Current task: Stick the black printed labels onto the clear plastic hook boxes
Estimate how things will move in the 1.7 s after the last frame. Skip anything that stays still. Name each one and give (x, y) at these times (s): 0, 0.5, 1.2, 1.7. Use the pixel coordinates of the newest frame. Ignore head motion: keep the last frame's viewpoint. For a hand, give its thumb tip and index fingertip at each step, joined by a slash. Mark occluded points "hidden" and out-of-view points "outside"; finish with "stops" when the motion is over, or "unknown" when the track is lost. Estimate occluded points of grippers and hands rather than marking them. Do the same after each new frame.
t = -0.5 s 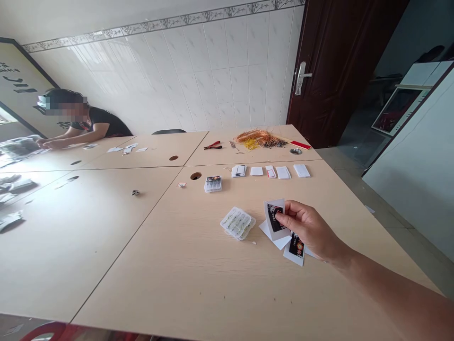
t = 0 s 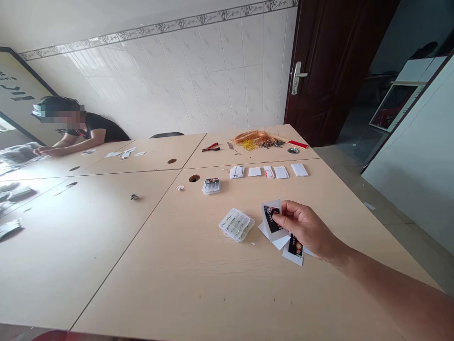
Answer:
black printed label on white backing: (274, 219) (273, 211) (270, 173) (262, 207)
crumpled wad of label paper: hidden (115, 276) (213, 215) (217, 216)
right hand: (270, 214)/(287, 224) (268, 205)/(284, 216) (261, 170)/(281, 183) (257, 201)/(255, 207)

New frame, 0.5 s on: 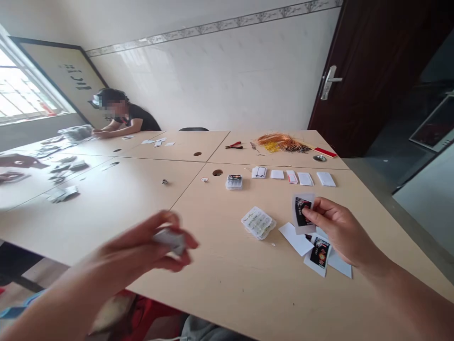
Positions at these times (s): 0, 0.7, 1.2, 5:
black printed label on white backing: (304, 213) (315, 173) (305, 205) (290, 208)
crumpled wad of label paper: (170, 242) (250, 202) (253, 203) hidden
left hand: (176, 241)/(183, 228) (261, 208)/(257, 210) (243, 200)/(253, 209) unknown
right hand: (300, 206)/(314, 220) (309, 170)/(323, 185) (299, 198)/(297, 204) (287, 204)/(292, 217)

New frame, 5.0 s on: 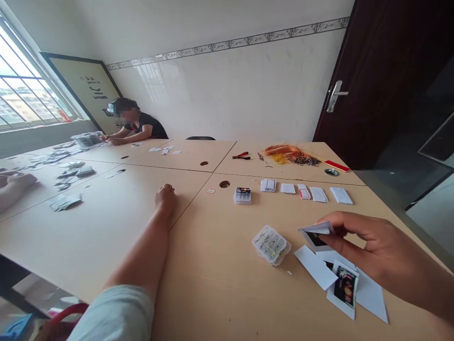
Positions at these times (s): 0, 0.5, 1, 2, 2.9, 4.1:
black printed label on white backing: (318, 236) (319, 234) (311, 236) (311, 236) (314, 231) (324, 253)
crumpled wad of label paper: hidden (217, 183) (221, 188) (234, 188) (224, 174) (224, 174)
right hand: (316, 231)/(319, 246) (322, 232)/(322, 244) (315, 236)/(313, 247) (313, 236)/(313, 247) (318, 223)/(315, 231) (329, 239)/(327, 237)

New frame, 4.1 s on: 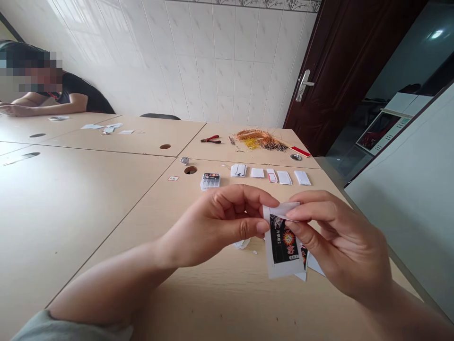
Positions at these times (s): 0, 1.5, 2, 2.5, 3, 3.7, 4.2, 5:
black printed label on white backing: (284, 240) (314, 222) (327, 280) (308, 265) (328, 239) (298, 223) (328, 183) (297, 173)
clear plastic hook box: (241, 243) (241, 209) (286, 194) (265, 193) (266, 189) (239, 303) (239, 303) (232, 139)
left hand: (273, 225)/(280, 209) (242, 202)/(239, 193) (280, 213)/(285, 174) (253, 190)/(268, 176) (257, 180)/(253, 159) (291, 217)/(286, 202) (266, 285)/(273, 260) (239, 118)/(241, 136)
right hand: (290, 223)/(288, 223) (309, 211)/(317, 215) (319, 239)/(326, 251) (302, 240)/(311, 242) (323, 217)/(352, 214) (300, 216)/(310, 217) (325, 187)/(355, 178) (304, 171)/(310, 168)

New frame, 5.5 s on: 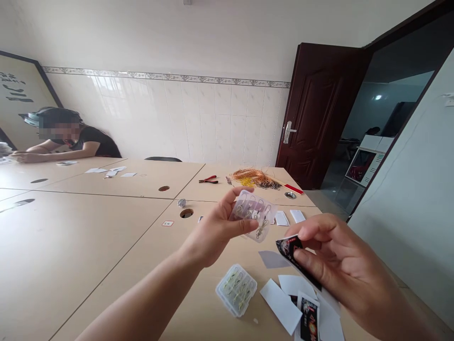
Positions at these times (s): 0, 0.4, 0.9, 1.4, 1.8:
black printed label on white backing: (294, 255) (298, 265) (296, 272) (285, 287) (289, 260)
clear plastic hook box: (253, 214) (265, 229) (256, 223) (269, 241) (268, 219)
left hand: (263, 219)/(254, 194) (262, 228)/(264, 217) (252, 225)/(255, 218) (267, 231)/(266, 217) (263, 216)/(261, 207)
right hand: (298, 245)/(300, 245) (301, 251)/(298, 248) (293, 246)/(284, 237) (282, 265)/(263, 262) (285, 242)/(279, 226)

